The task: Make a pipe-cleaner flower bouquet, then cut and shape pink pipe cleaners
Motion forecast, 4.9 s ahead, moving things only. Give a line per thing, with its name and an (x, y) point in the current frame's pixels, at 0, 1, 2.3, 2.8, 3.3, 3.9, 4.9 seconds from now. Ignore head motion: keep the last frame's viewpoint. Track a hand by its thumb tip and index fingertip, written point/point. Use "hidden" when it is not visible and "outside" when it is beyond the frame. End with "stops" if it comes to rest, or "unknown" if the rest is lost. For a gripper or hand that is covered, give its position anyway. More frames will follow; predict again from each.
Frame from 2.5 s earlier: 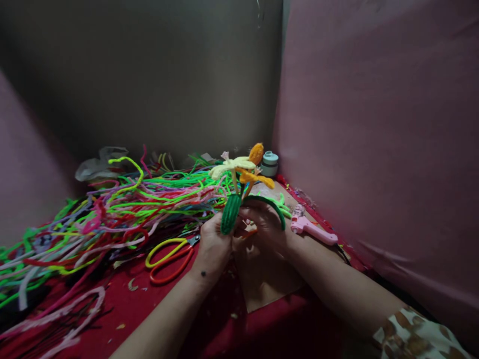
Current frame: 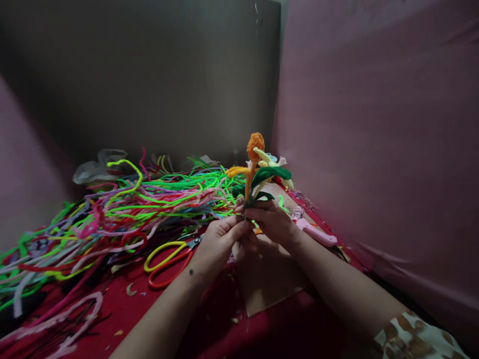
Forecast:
pipe-cleaner flower bouquet: (252, 182) (247, 187) (239, 196) (237, 199) (233, 200) (241, 189) (225, 198)
left hand: (253, 224)/(255, 236) (249, 224)/(250, 236) (238, 216)/(232, 210) (233, 216)/(233, 217) (236, 213)/(233, 212) (241, 215)/(238, 216) (214, 234)/(213, 243)
right hand: (244, 213)/(239, 216) (248, 216)/(235, 219) (233, 221)/(229, 226) (233, 228)/(225, 230) unknown

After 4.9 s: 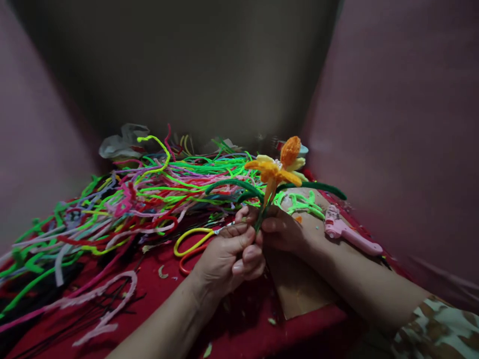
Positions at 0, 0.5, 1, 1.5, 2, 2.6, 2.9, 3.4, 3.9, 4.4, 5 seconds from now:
pipe-cleaner flower bouquet: (269, 188) (260, 185) (254, 182) (285, 208) (290, 217) (292, 215) (293, 213) (294, 214) stops
red and yellow scissors: (197, 245) (197, 245) (197, 245) (197, 245) (210, 240) (213, 278) (253, 311) (269, 305) (270, 298) (274, 299) (271, 322)
left hand: (258, 228)/(257, 237) (246, 224)/(249, 235) (245, 223)/(246, 233) (273, 230)/(273, 246) (194, 245)/(198, 243) (224, 296)/(224, 260) (275, 341)/(274, 342) (288, 335)/(287, 313) (285, 332)/(283, 307) (293, 320)/(288, 303) (291, 354)/(289, 329)
right hand: (262, 226)/(250, 225) (258, 224)/(252, 225) (263, 226)/(253, 231) (286, 234)/(285, 245) (286, 239)/(287, 247) (290, 239)/(283, 242) (292, 239)/(288, 242) (292, 240)/(289, 242) (296, 239)/(292, 241) (294, 243)/(292, 244) (296, 242)/(294, 244)

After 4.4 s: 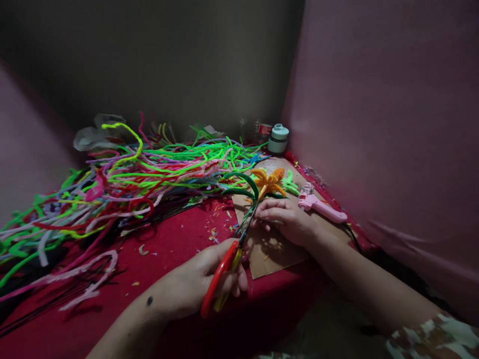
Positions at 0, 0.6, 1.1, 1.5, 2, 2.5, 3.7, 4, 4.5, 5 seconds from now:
pipe-cleaner flower bouquet: (262, 190) (264, 191) (264, 190) (267, 189) (272, 186) (268, 184) (266, 188) (271, 185) stops
red and yellow scissors: (232, 261) (220, 276) (200, 220) (179, 237) stops
left hand: (247, 276)/(249, 266) (236, 299)/(243, 283) (201, 227)/(199, 226) (251, 214)/(252, 213) (254, 212)/(255, 213) (252, 207)/(251, 212) (247, 216)/(252, 210) (243, 213)/(246, 209) (249, 217)/(254, 213) (252, 212)/(251, 217)
right hand: (259, 216)/(258, 218) (263, 216)/(261, 218) (262, 215)/(260, 216) (262, 215)/(260, 218) (264, 215)/(262, 220) (266, 215)/(262, 218) (261, 212)/(258, 211) (266, 206)/(263, 206) (264, 206)/(264, 207) (264, 210)/(262, 210)

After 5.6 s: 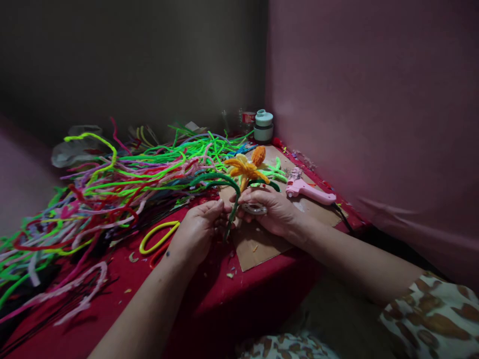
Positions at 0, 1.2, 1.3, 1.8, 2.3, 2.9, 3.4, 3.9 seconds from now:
pipe-cleaner flower bouquet: (243, 179) (239, 193) (239, 193) (239, 193) (244, 187) (226, 161) (178, 127) (189, 142)
white perforated spool: (254, 208) (243, 234) (242, 238) (246, 273) (254, 231) stops
left hand: (231, 203)/(238, 212) (227, 235)/(229, 236) (225, 233)/(226, 238) (244, 268)/(237, 276) (232, 217)/(225, 220) (222, 205)/(213, 213) (196, 180)/(203, 170) (208, 188)/(204, 197)
right hand: (245, 201)/(242, 204) (229, 239)/(226, 234) (231, 244)/(224, 228) (237, 281)/(218, 289) (240, 244)/(237, 223) (251, 224)/(245, 222) (185, 176)/(184, 172) (196, 175)/(199, 174)

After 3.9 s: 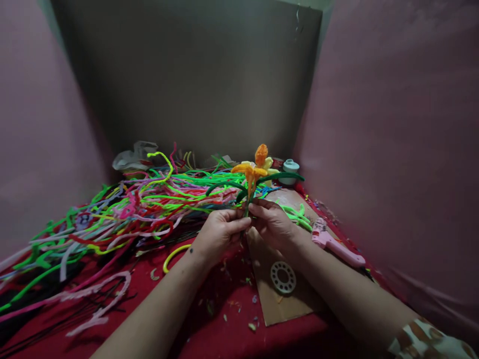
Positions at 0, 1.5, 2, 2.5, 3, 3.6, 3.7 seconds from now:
pipe-cleaner flower bouquet: (252, 181) (249, 181) (233, 188) (237, 195) (244, 195) (244, 189) (240, 191)
left hand: (255, 221)/(247, 228) (227, 200)/(220, 188) (241, 210)/(238, 208) (240, 216)/(241, 214) (247, 221)/(247, 224) (217, 193)/(217, 189) (226, 198)/(230, 198)
right hand: (249, 207)/(249, 206) (248, 207)/(250, 212) (240, 220)/(243, 227) (241, 218)/(244, 225) unknown

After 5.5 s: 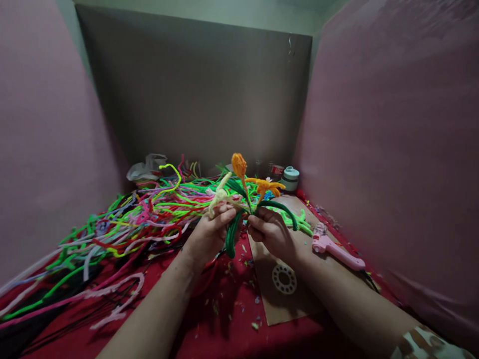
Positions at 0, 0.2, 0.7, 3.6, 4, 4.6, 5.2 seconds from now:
pipe-cleaner flower bouquet: (245, 196) (247, 197) (252, 198) (239, 199) (239, 202) (245, 206) (247, 203)
right hand: (248, 217)/(248, 221) (250, 215)/(250, 218) (255, 214)/(257, 219) (246, 228)/(249, 218) (249, 221)/(249, 218) stops

